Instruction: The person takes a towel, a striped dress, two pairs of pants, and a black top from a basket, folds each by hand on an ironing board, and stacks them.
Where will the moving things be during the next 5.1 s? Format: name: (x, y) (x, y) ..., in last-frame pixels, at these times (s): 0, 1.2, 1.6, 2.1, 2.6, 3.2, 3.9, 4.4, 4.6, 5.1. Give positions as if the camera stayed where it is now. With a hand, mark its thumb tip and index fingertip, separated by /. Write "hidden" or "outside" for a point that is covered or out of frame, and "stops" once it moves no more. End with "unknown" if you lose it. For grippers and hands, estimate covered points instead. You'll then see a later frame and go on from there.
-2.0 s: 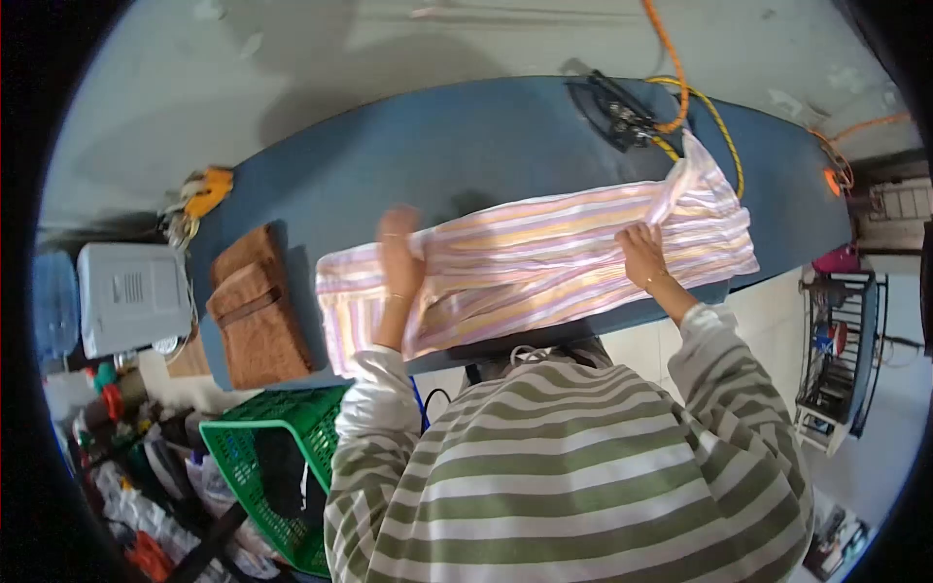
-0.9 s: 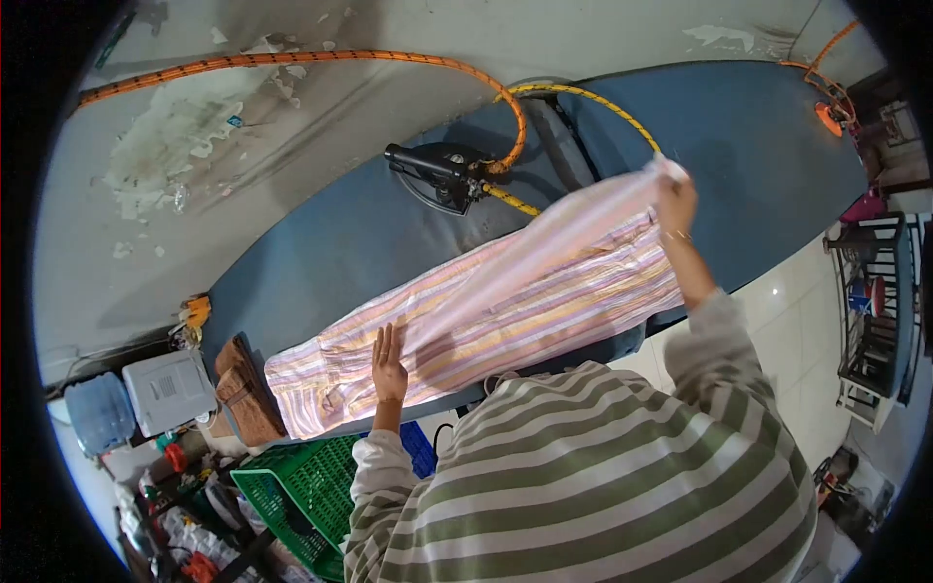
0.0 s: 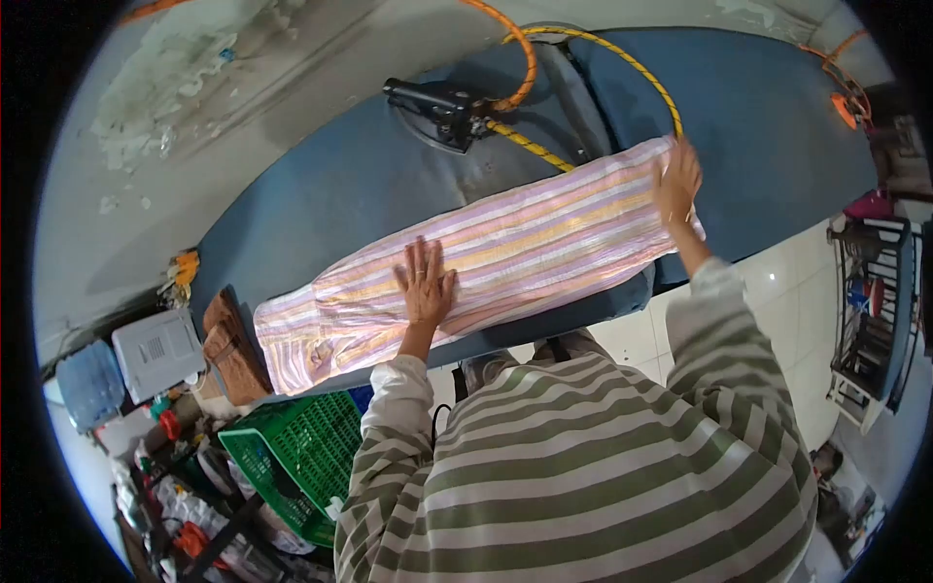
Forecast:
pink striped dress: (481, 265) (335, 333) (340, 328) (368, 311) (453, 276) (365, 325) (357, 323) (246, 366) (273, 354) (294, 341)
left hand: (452, 272)/(437, 242) (250, 354)/(257, 343) (254, 321)/(252, 315) (287, 308)/(265, 291) (439, 328)/(425, 294) (342, 315)/(370, 305) (408, 313)/(383, 290) (216, 366)/(239, 348) (256, 353)/(264, 347) (272, 307)/(260, 289)
right hand: (656, 162)/(669, 142) (303, 331)/(312, 328) (301, 349)/(287, 338) (461, 296)/(462, 273) (671, 231)/(666, 237) (442, 358)/(421, 324) (472, 290)/(473, 272) (231, 412)/(224, 372) (262, 389)/(245, 368) (331, 345)/(345, 322)

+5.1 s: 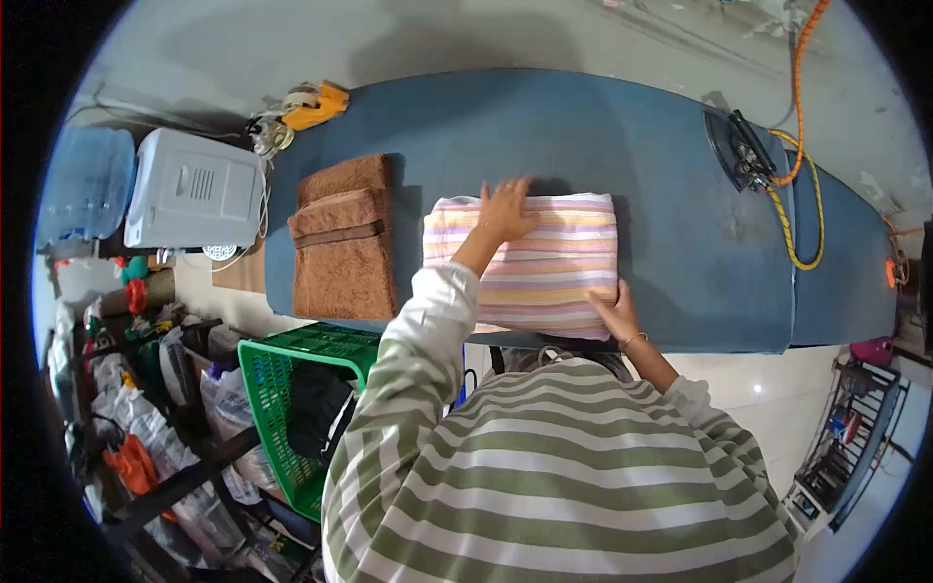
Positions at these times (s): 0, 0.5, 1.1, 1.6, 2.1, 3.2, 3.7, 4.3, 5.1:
pink striped dress: (528, 265) (562, 156) (544, 236) (543, 228) (539, 230) (348, 233) (330, 242) (339, 220) (339, 220)
black pants with white waistband lining: (318, 411) (318, 411) (318, 411) (318, 411) (318, 411) hidden hidden (310, 419) outside
left hand: (529, 212)/(520, 181) (496, 138)/(503, 118) (471, 207)/(468, 199) (476, 175)/(476, 167) (478, 199)/(466, 200) (289, 255)/(289, 254) (363, 310)/(363, 282) (330, 430)/(303, 417) (234, 574)/(211, 559)
right hand: (590, 291)/(608, 273) (656, 229)/(659, 206) (585, 189)/(596, 165) (585, 143)/(586, 146) (601, 153)/(594, 162) (356, 204)/(367, 205) (340, 195)/(340, 165) (494, 191)/(493, 173) (479, 295)/(459, 271)

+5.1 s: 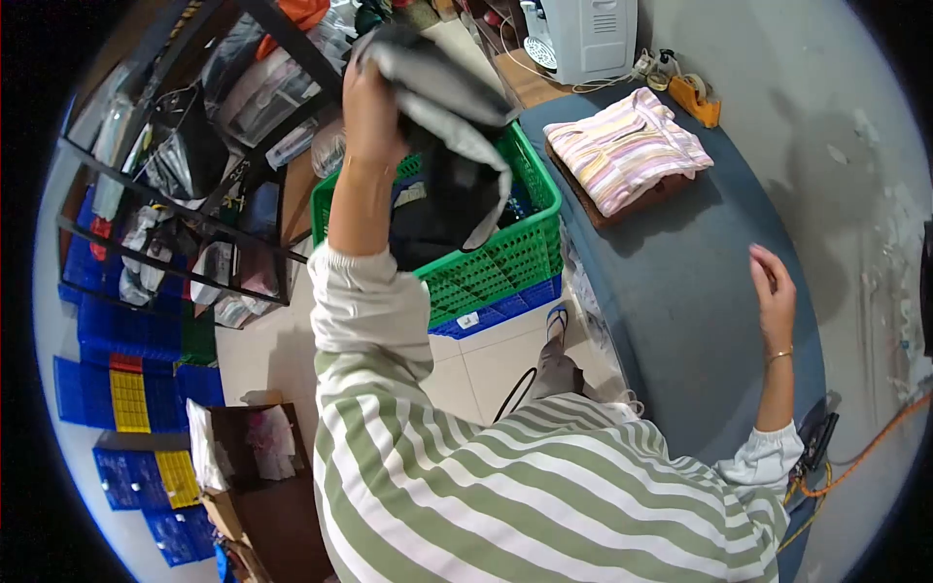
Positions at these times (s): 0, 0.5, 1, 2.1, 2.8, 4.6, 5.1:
black pants with white waistband lining: (445, 153) (828, 399) (722, 354) (714, 438) outside hidden hidden
right hand: (755, 265)/(754, 248) (883, 436)/(888, 410) (746, 485)/(746, 481) (726, 567)/(710, 569) unknown

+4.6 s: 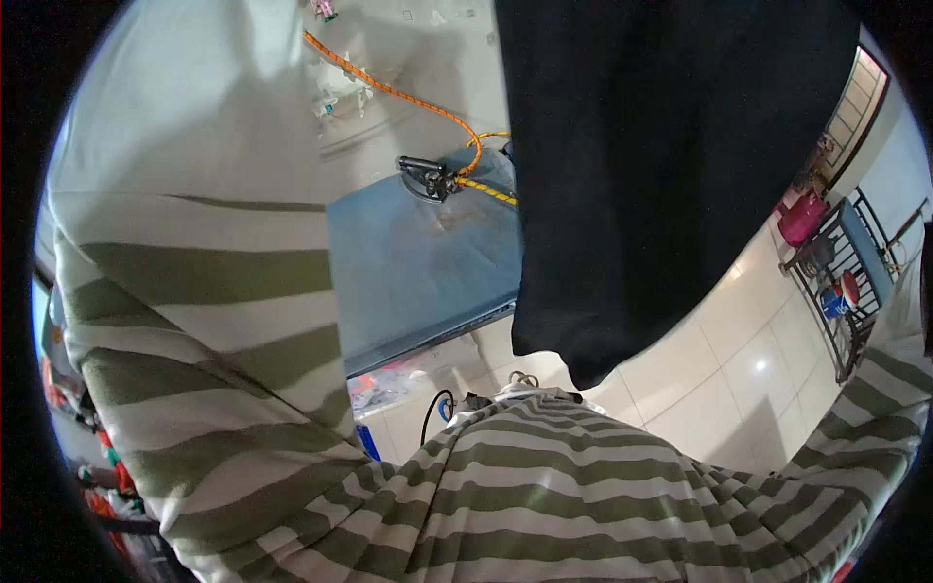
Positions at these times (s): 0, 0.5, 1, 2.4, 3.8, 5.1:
black pants with white waistband lining: hidden hidden hidden (458, 239) (375, 277) (362, 284)

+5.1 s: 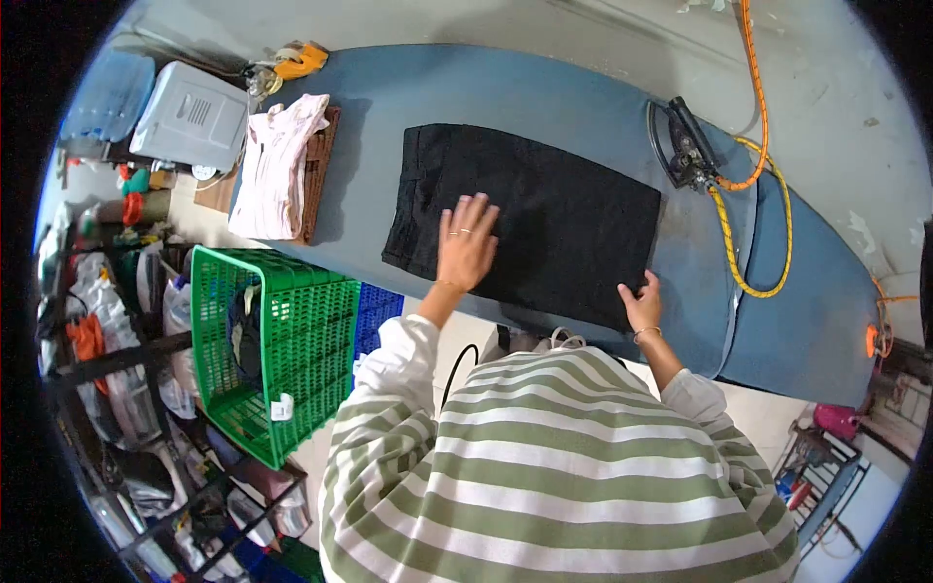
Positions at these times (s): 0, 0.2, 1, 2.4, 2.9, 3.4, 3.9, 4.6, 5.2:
black pants with white waistband lining: (525, 222) (524, 217) (456, 203) (242, 164) (281, 172) (271, 170) stops
dark charcoal pants: hidden hidden hidden hidden (247, 295) (247, 295) (272, 348) (197, 297) (160, 319)
left hand: (488, 241)/(489, 210) (522, 257)/(519, 226) (399, 206)/(400, 201) (176, 167)/(199, 158) (241, 196)/(243, 191) (239, 191)/(237, 178) (245, 333)/(226, 326) (167, 295)/(172, 298) unknown
right hand: (623, 288)/(646, 269) (626, 277)/(630, 258) (479, 226)/(490, 196) (244, 151)/(256, 125) (279, 192)/(296, 167) (255, 204)/(255, 176) (300, 186)/(296, 166) (230, 214)/(228, 208) unknown

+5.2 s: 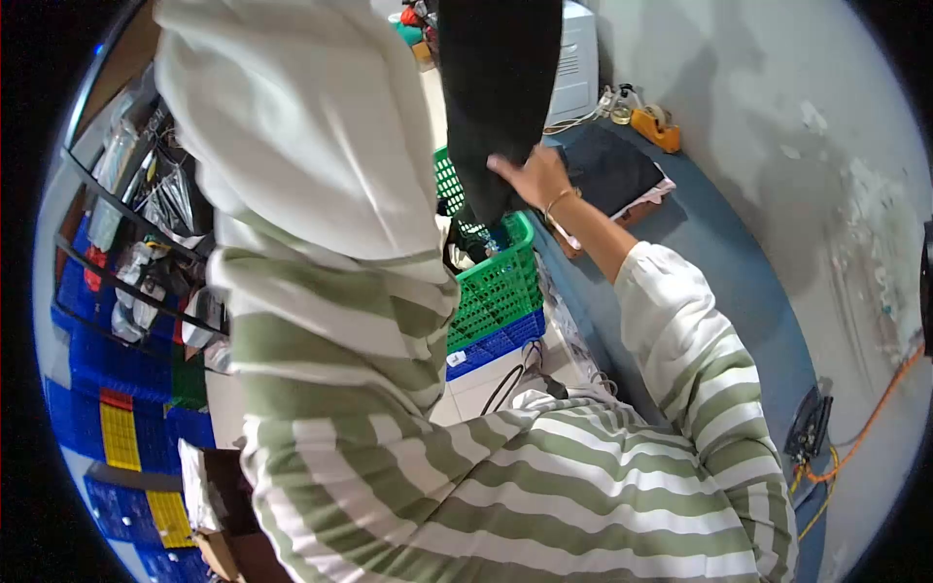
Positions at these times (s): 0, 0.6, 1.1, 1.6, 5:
dark charcoal pants: (581, 189) hidden (764, 315) (685, 376) hidden

